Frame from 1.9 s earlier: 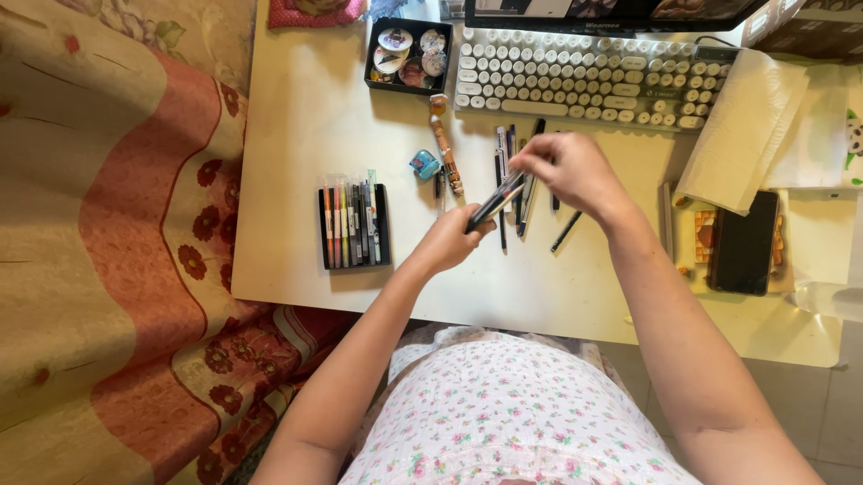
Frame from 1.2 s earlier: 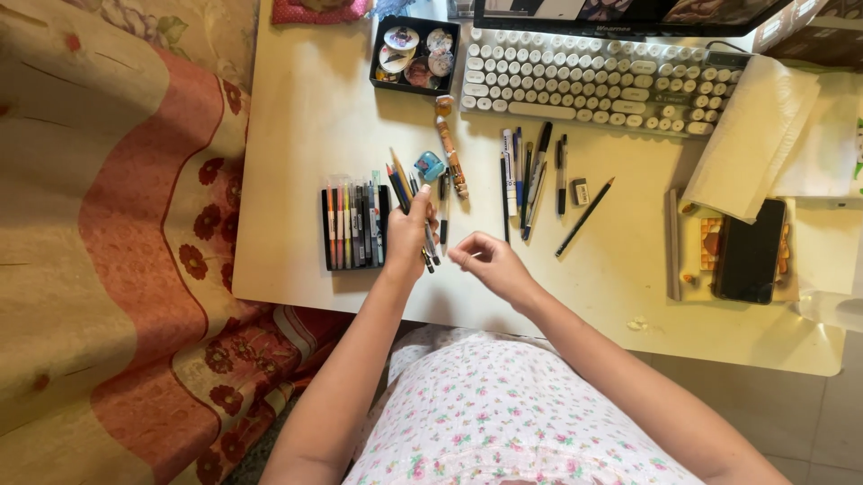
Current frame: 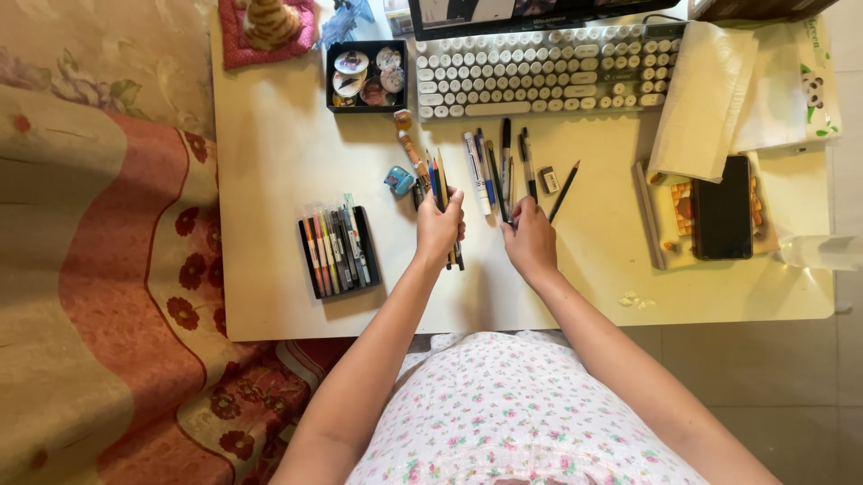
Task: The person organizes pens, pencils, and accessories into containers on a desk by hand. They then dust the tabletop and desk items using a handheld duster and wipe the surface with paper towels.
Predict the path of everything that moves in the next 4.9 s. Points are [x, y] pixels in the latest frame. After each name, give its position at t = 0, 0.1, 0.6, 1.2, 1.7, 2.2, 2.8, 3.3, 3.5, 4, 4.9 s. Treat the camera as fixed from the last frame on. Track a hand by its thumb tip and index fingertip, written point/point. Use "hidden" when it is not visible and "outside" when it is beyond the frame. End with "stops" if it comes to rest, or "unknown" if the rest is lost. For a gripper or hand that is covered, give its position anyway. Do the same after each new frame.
bunch of pencils: [442, 202] [445, 203] [476, 198] [480, 207] [329, 224] [338, 226] [344, 235] [336, 240] [335, 239] [336, 238] [346, 228]
black pencil: [564, 191] [564, 191] [564, 183] [519, 223] hidden hidden hidden hidden hidden hidden hidden
left hand: [461, 192]/[458, 197] [465, 194]/[462, 199] [496, 186]/[491, 206] [509, 195]/[501, 203] [353, 213]/[347, 217] [349, 232]/[337, 224] [343, 247]/[323, 229] [324, 233]/[307, 220] [341, 251]/[312, 235] [346, 262]/[331, 253] [413, 227]/[401, 227]
right hand: [502, 223]/[517, 214] [504, 224]/[518, 215] [509, 228]/[530, 219] [514, 228]/[532, 213] [447, 245]/[448, 230] [374, 270]/[358, 251] [355, 244]/[355, 217] [340, 242]/[338, 205] [342, 241]/[342, 213] [351, 252]/[338, 227] [491, 220]/[513, 205]

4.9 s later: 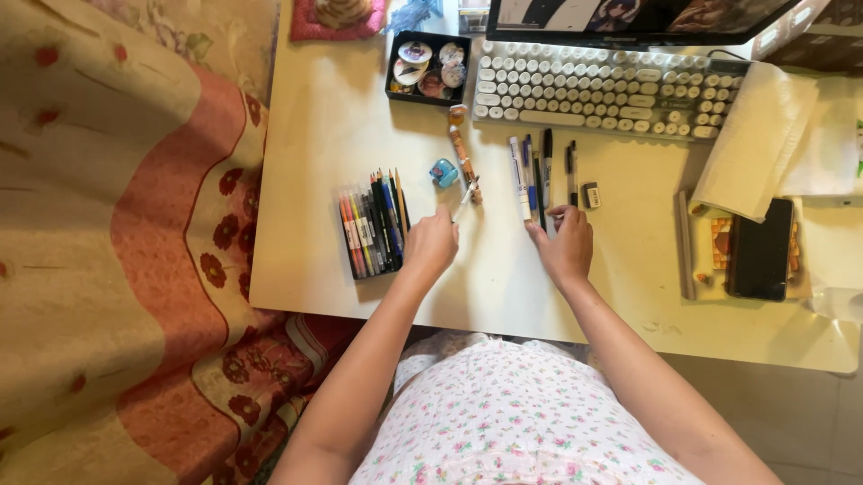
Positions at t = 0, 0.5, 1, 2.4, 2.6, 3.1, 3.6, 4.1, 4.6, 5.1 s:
dark green pencil: [539, 193] [562, 202] hidden hidden hidden hidden hidden hidden hidden hidden
black and clear pen: [464, 201] [472, 170] [540, 211] hidden hidden hidden hidden hidden hidden hidden
bunch of pens and markers: [533, 172] [533, 172] [533, 172] [513, 175] [515, 187] [516, 190] [519, 199] [521, 190] [514, 219] [479, 218]
left hand: [455, 224]/[443, 222] [490, 163]/[494, 167] [552, 219]/[552, 208] [507, 186]/[508, 177] [499, 186]/[520, 180] [515, 195]/[517, 173] [534, 200]/[527, 179] [536, 200]/[526, 174] [536, 220]/[524, 201] [491, 206]/[484, 202]
right hand: [532, 229]/[556, 216] [585, 219]/[607, 207] [581, 212]/[597, 186] [551, 196]/[527, 181] [550, 191]/[527, 186] [556, 190]/[545, 176] [535, 199]/[534, 182] [530, 233]/[543, 175] [508, 223]/[521, 185] [478, 234]/[483, 207]

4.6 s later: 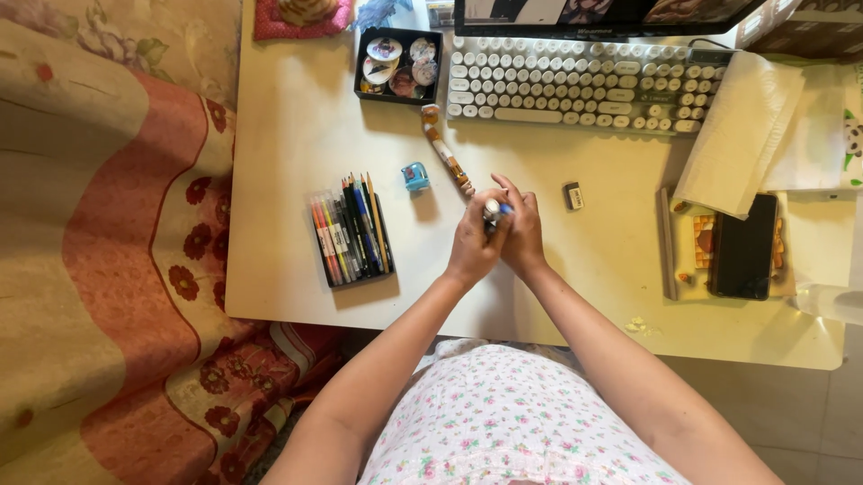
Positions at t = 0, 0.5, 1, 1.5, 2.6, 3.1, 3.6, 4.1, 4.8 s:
bunch of pens and markers: [495, 213] [447, 217] [306, 219] [264, 222] [452, 204] [506, 223] [420, 198] [361, 175] [396, 191]
black tray of pens: [352, 237] [352, 237] [341, 242] [333, 234] [418, 215] [418, 215] [414, 200] [402, 197] [415, 203]
left hand: [511, 215]/[498, 196] [467, 201]/[460, 197] [338, 207]/[338, 205] [294, 198]/[298, 205] [481, 192]/[472, 185] [518, 212]/[505, 209] [450, 199]/[446, 199] [404, 175]/[394, 174] [420, 191]/[394, 177]
right hand: [487, 218]/[498, 179] [456, 230]/[461, 202] [337, 269]/[353, 230] [345, 304]/[332, 285] [479, 249]/[490, 206] [506, 243]/[515, 208] [432, 238]/[445, 190] [416, 253]/[413, 215] [427, 222]/[430, 194]

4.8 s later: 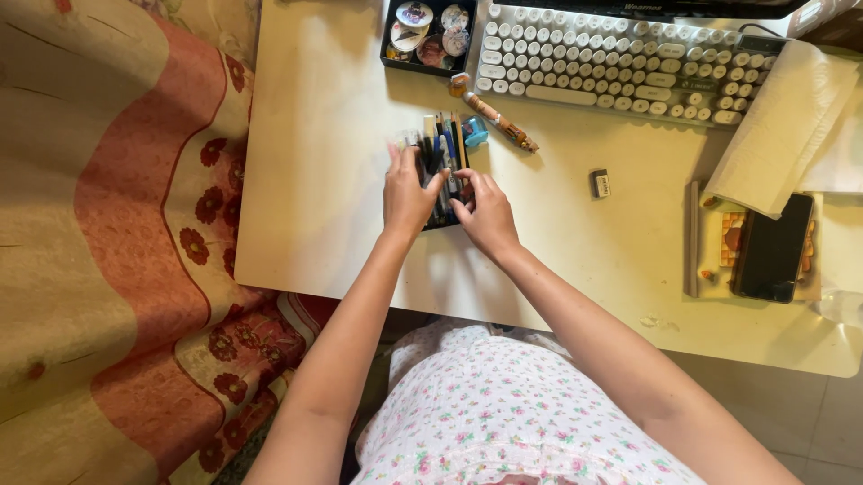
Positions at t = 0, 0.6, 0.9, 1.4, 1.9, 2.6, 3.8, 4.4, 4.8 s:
thick orange patterned pen: [500, 123] [500, 123] [500, 123] [500, 123] [500, 123] [453, 181] [403, 166] stops
small eraser in dark sleeve: [600, 183] [600, 183] [600, 183] [600, 183] [600, 183] [600, 183] [457, 211] [442, 208] [439, 209]
left hand: [447, 170]/[421, 154] [425, 173]/[411, 162] [403, 164]/[377, 136] [427, 204]/[405, 183] [434, 194]/[426, 187] [468, 186]/[454, 181] [462, 225]/[458, 195] [435, 209]/[438, 188] [427, 211]/[420, 183]
right hand: [452, 203]/[457, 175] [447, 206]/[449, 178] [447, 216]/[453, 181] [447, 220]/[450, 187] [481, 180]/[484, 158] [469, 229]/[474, 212] [466, 217]/[470, 197] [478, 189]/[483, 164] [479, 152]/[473, 114]

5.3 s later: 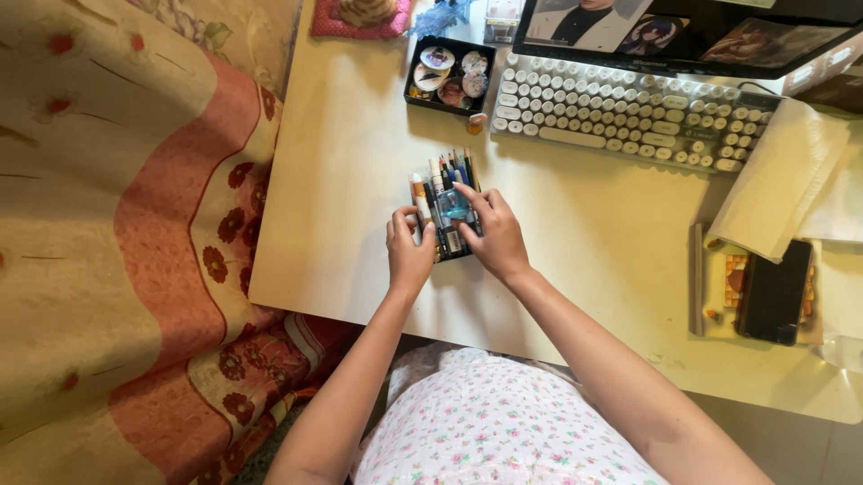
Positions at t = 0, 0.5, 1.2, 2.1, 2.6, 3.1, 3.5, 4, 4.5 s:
black tray of pens: [449, 216] [452, 219] [462, 215] [647, 234] [647, 221] stops
blue pencil sharpener: [454, 206] [650, 225] stops
small round orange charm: [477, 123] [477, 123] [477, 123] [477, 123] [477, 123] [477, 123] [485, 126] [493, 182] [663, 213]
black box of pin badges: [450, 77] [450, 77] [450, 77] [450, 77] [450, 77] [450, 77] [461, 77] [452, 74] [459, 139]
left hand: [430, 226]/[413, 211] [429, 242]/[401, 222] [495, 245]/[434, 207] [646, 278]/[629, 209] [610, 223]/[606, 209] [447, 135]/[446, 129] [423, 93]/[413, 93] [415, 95]/[412, 95] [422, 159]/[418, 153]
right hand: [456, 226]/[457, 184] [473, 159]/[481, 127] [493, 214]/[499, 201] [676, 251]/[690, 237] [766, 284]/[768, 268] [554, 181]/[556, 149] [489, 123]/[494, 112] [505, 174]/[508, 172] [679, 212]/[685, 213]

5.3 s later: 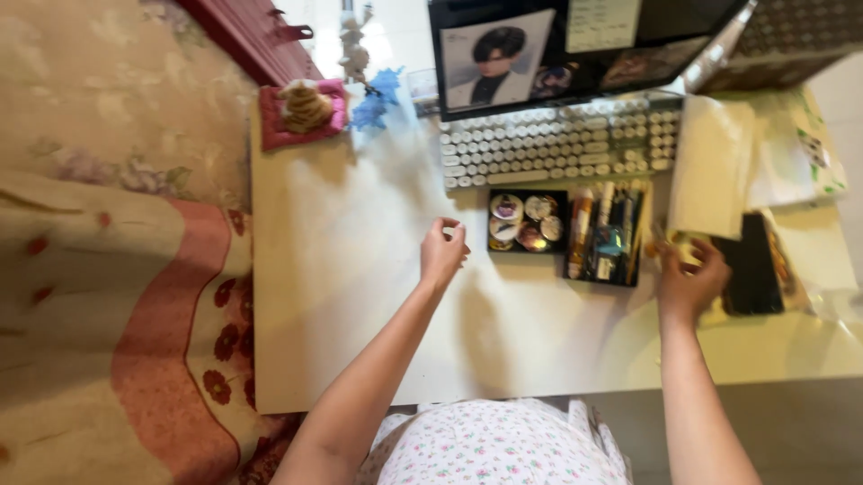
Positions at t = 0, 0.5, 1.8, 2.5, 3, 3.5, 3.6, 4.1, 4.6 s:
small round orange charm: [654, 249] [634, 241] [634, 241] [634, 241] [634, 241] hidden hidden hidden hidden
toy cat on pink cushion: [303, 112] [303, 112] [263, 193] [498, 208] [657, 172] [647, 172] stops
white figurine on blue snowflake base: [369, 78] [369, 78] [365, 150] [603, 220] [721, 254] [712, 249] [711, 252] [719, 256] [719, 256]
left hand: [461, 227]/[458, 228] [302, 149]/[312, 150] [268, 223]/[266, 202] [459, 225]/[469, 214] [615, 178]/[620, 176] [614, 180]/[610, 175] [616, 180]/[612, 172] [498, 170]/[509, 174] [409, 110]/[398, 79]
right hand: [673, 248]/[697, 245] [408, 151]/[407, 142] [369, 176]/[369, 163] [594, 261]/[598, 240] [708, 289]/[706, 273] [705, 282]/[705, 265] [705, 283]/[707, 268] [732, 297]/[777, 289] [480, 179]/[479, 178]

